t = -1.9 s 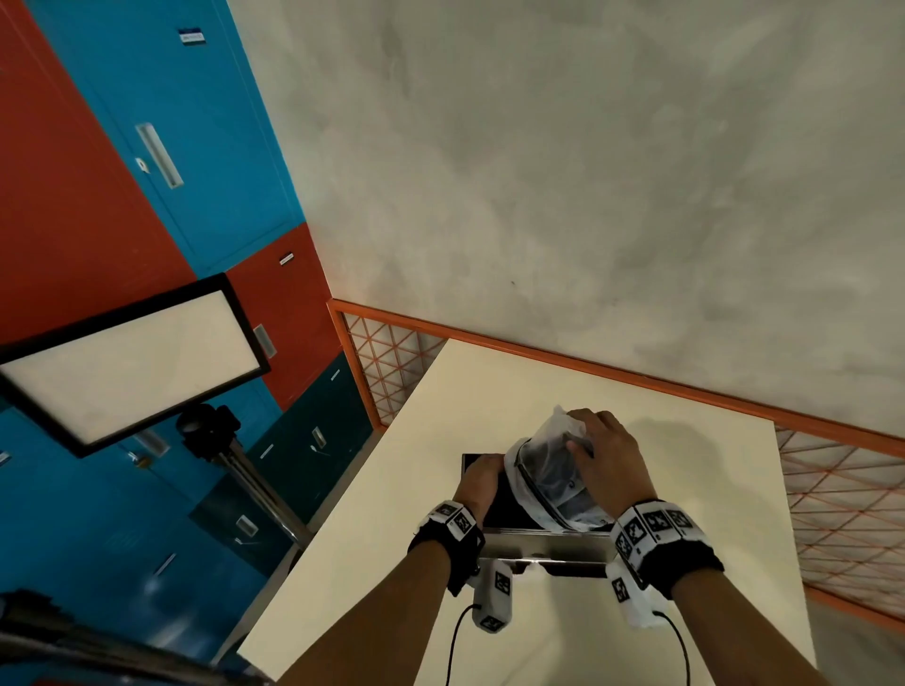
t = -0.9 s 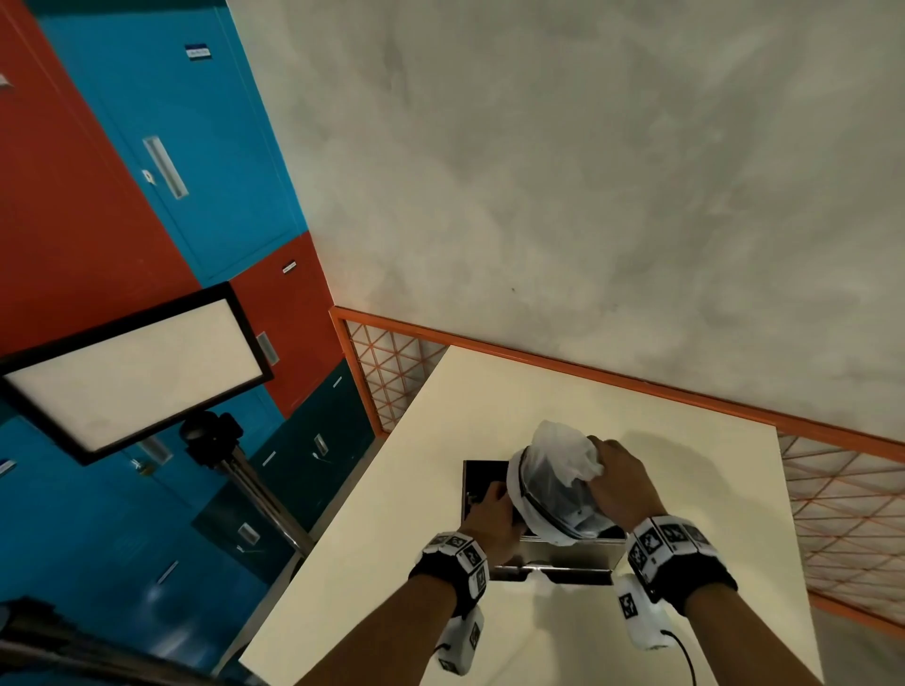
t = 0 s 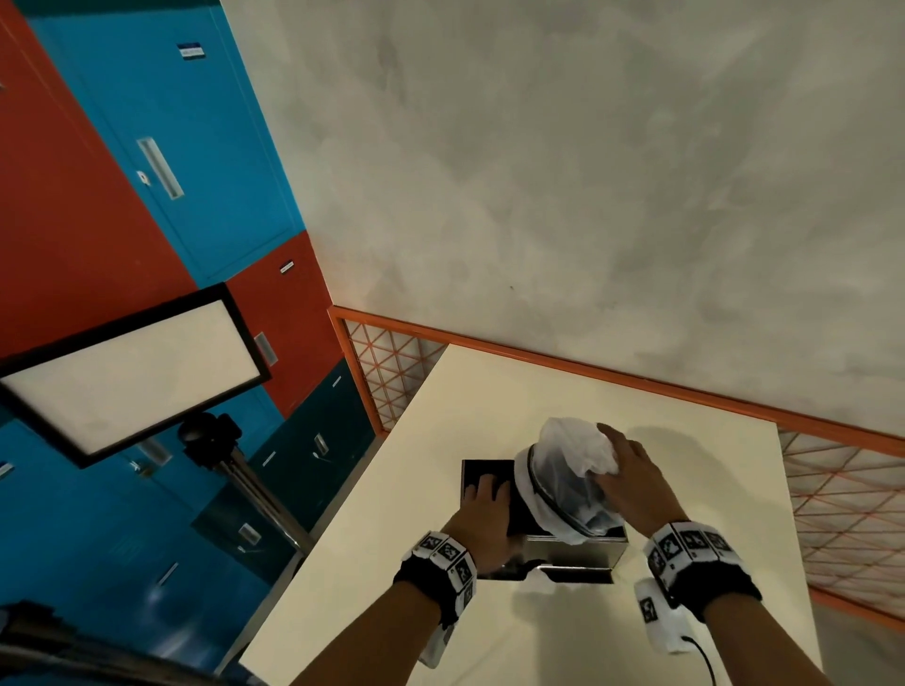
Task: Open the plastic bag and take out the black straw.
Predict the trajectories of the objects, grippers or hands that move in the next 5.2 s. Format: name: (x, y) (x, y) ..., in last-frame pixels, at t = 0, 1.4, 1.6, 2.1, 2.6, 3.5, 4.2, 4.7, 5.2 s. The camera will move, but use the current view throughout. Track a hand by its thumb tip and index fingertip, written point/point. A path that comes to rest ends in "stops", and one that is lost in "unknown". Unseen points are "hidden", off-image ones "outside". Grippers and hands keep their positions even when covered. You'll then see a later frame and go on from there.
translucent white plastic bag: (566, 478) (548, 478) (533, 468) (572, 429) (539, 455) (585, 437) (591, 435) (636, 411) (629, 411)
bundle of black straws: (546, 502) (536, 505) (533, 505) (546, 495) (537, 501) (551, 497) (557, 497) stops
left hand: (525, 538)/(511, 486) (546, 522)/(518, 459) (536, 502)/(516, 459) (521, 501)/(512, 457) (527, 526)/(521, 470) (521, 505)/(516, 453) (535, 529)/(508, 466) (529, 529)/(503, 470) (515, 508)/(502, 474)
right hand: (589, 474)/(597, 433) (560, 490)/(562, 465) (557, 475)/(553, 448) (581, 434)/(576, 442) (560, 466)/(558, 451) (582, 439)/(592, 442) (594, 433)/(598, 427) (645, 406)/(637, 424) (639, 408)/(629, 433)

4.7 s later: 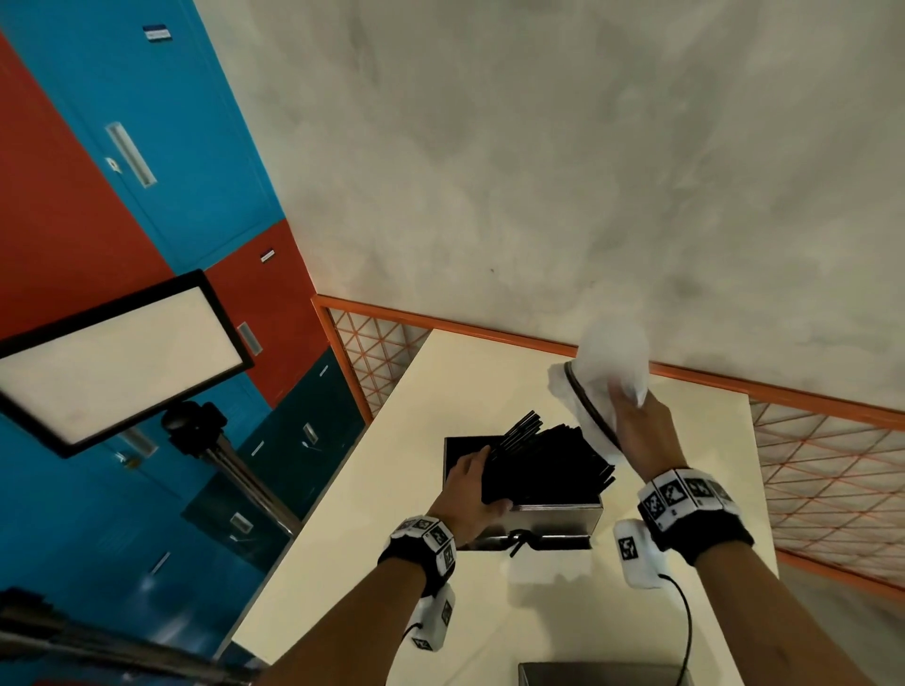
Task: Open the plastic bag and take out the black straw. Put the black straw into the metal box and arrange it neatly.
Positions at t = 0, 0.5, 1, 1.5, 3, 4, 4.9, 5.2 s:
translucent white plastic bag: (604, 379) (595, 378) (506, 477) (371, 538) (355, 576) stops
bundle of black straws: (544, 464) (540, 465) (556, 460) (556, 460) (556, 460) (548, 473) (527, 480) (539, 482)
rectangular metal box: (525, 506) (525, 506) (525, 506) (525, 506) (515, 505) (515, 524) stops
left hand: (509, 500)/(484, 445) (494, 479)/(483, 448) (478, 467)/(470, 446) (314, 552)/(320, 554) (486, 509)/(496, 487) (518, 518)/(499, 465) (531, 524)/(490, 448) (527, 524)/(504, 470)
right hand: (613, 374)/(607, 393) (605, 375)/(598, 401) (510, 433)/(500, 453) (418, 503)/(419, 510) (537, 501)/(534, 504) (562, 499)/(555, 501) (549, 452)/(553, 436) (573, 444)/(583, 427)

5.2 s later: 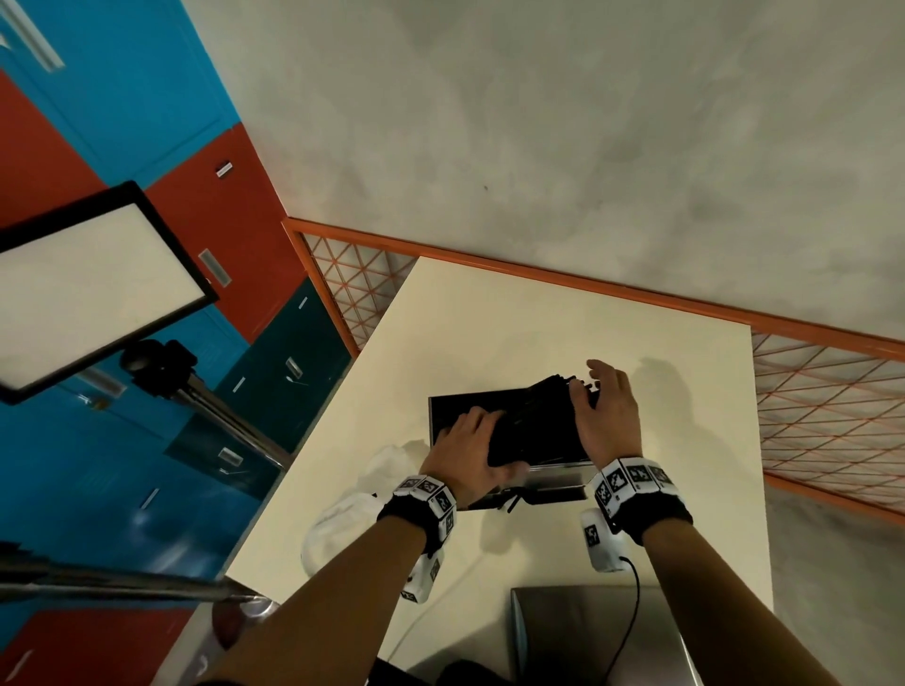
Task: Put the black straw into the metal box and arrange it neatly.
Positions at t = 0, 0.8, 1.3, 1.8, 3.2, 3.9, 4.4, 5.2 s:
bundle of black straws: (537, 421) (546, 416) (543, 416) (542, 416) (541, 412) (545, 413) (544, 412) (544, 404)
left hand: (525, 464)/(500, 409) (513, 446)/(510, 412) (525, 461)/(499, 400) (528, 462)/(498, 400) (525, 452)/(494, 398) (518, 446)/(508, 389) (506, 447)/(502, 387) (508, 436)/(492, 391)
right hand: (577, 382)/(587, 364) (564, 443)/(563, 428) (565, 461)/(563, 428) (554, 444)/(560, 432) (543, 444)/(546, 422) (560, 413)/(561, 403) (566, 414)/(572, 399) (517, 451)/(520, 455)

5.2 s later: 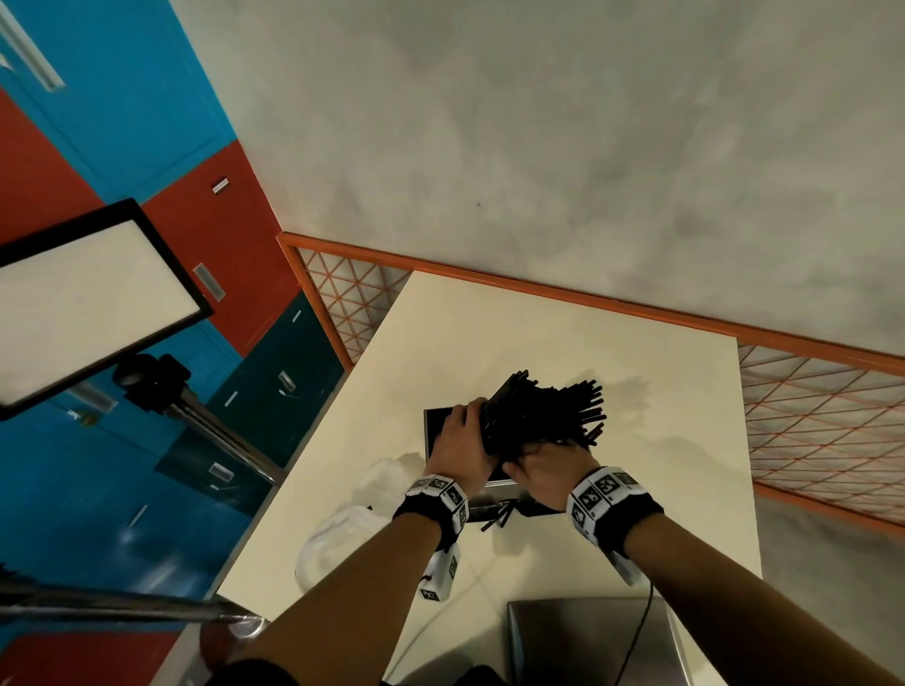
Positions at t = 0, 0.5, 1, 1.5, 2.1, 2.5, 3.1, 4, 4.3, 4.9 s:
bundle of black straws: (537, 416) (537, 415) (538, 416) (535, 417) (540, 415) (535, 415) (539, 432) (524, 429) (524, 430) (540, 433)
left hand: (502, 448)/(486, 404) (502, 450)/(487, 404) (499, 450)/(486, 404) (502, 451)/(488, 405) (519, 450)/(497, 402) (517, 467)/(489, 402) (497, 462)/(506, 410) (521, 479)/(489, 403) (521, 477)/(484, 399) (539, 478)/(520, 398)
right hand: (512, 463)/(515, 467) (518, 460)/(532, 465) (526, 466)/(538, 468) (551, 458)/(537, 465) (526, 465)/(524, 467) (532, 452)/(520, 454) (599, 394)/(583, 389) (549, 395)/(550, 388) (550, 394)/(548, 397) (577, 395)/(569, 381)

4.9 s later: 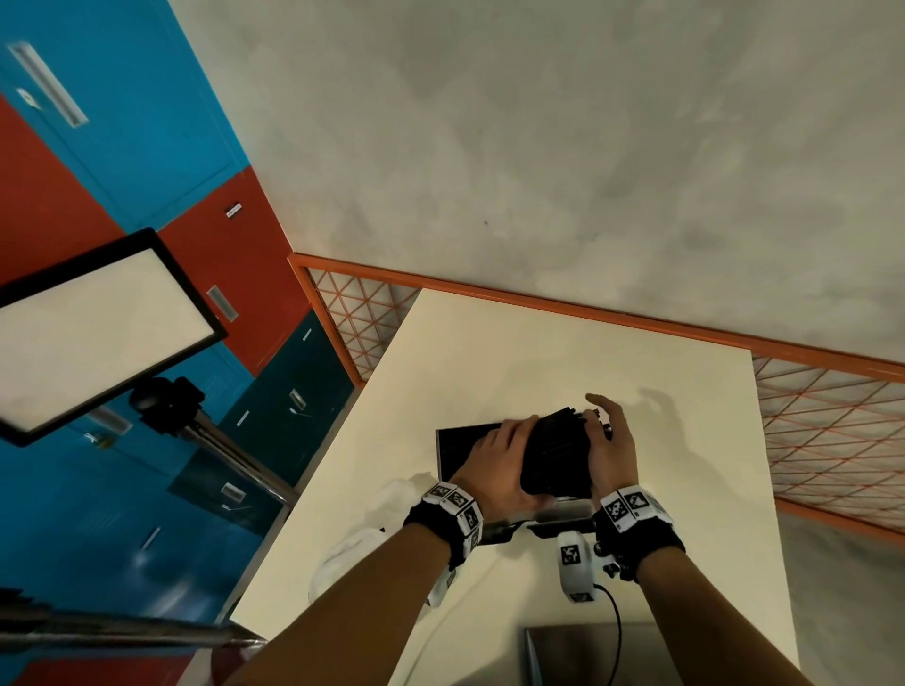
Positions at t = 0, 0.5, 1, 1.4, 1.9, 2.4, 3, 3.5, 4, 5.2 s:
bundle of black straws: (554, 453) (541, 451) (551, 453) (544, 454) (546, 450) (546, 446) (544, 442) (542, 441) (541, 438) (531, 443)
left hand: (555, 499)/(532, 417) (536, 491)/(512, 429) (513, 482)/(532, 423) (516, 490)/(502, 423) (513, 483)/(495, 427) (512, 486)/(493, 426) (512, 485)/(493, 426) (511, 484)/(494, 427) (510, 476)/(494, 426) (513, 485)/(506, 425)
right hand: (590, 413)/(582, 400) (580, 416)/(582, 403) (590, 409)/(580, 406) (599, 445)/(593, 447) (560, 499)/(556, 492) (558, 500)/(557, 478) (539, 517)/(548, 494) (559, 521)/(552, 494) (549, 518)/(533, 477) (540, 481)/(546, 473)

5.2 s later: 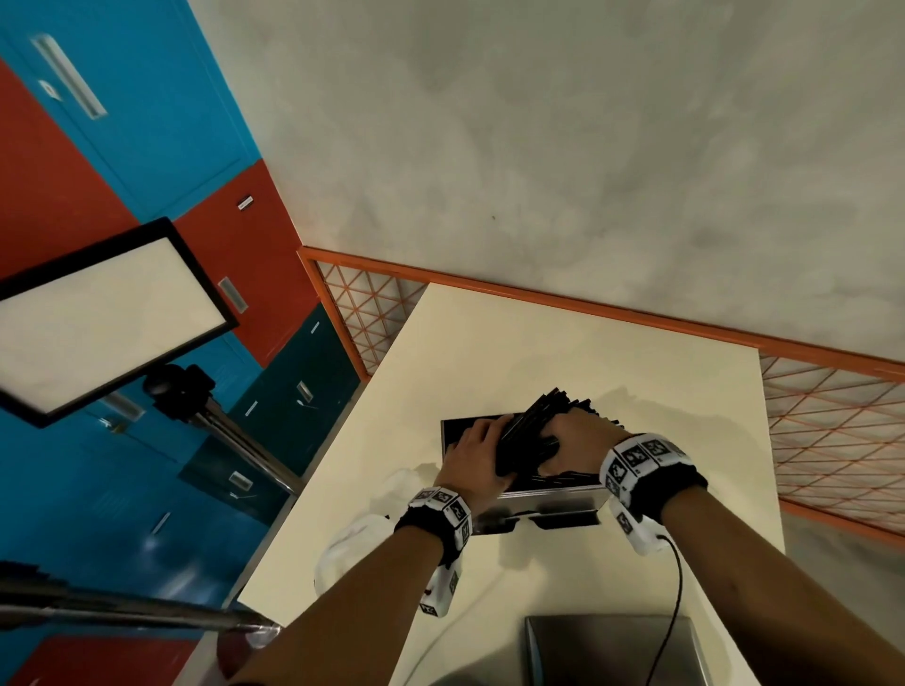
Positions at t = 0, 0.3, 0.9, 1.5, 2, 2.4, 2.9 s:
bundle of black straws: (534, 434) (544, 444) (559, 446) (554, 445) (547, 447) stops
left hand: (517, 475)/(510, 416) (504, 470)/(515, 415) (544, 488)/(531, 422) (534, 491)/(511, 421) (530, 476)/(513, 417) (526, 471)/(510, 421) (524, 484)/(513, 422)
right hand: (543, 472)/(549, 464) (575, 424)/(567, 424) (616, 443)/(620, 421) (611, 445)/(601, 443) (598, 414)/(581, 421) (599, 423)/(596, 411) (579, 417)/(593, 397)

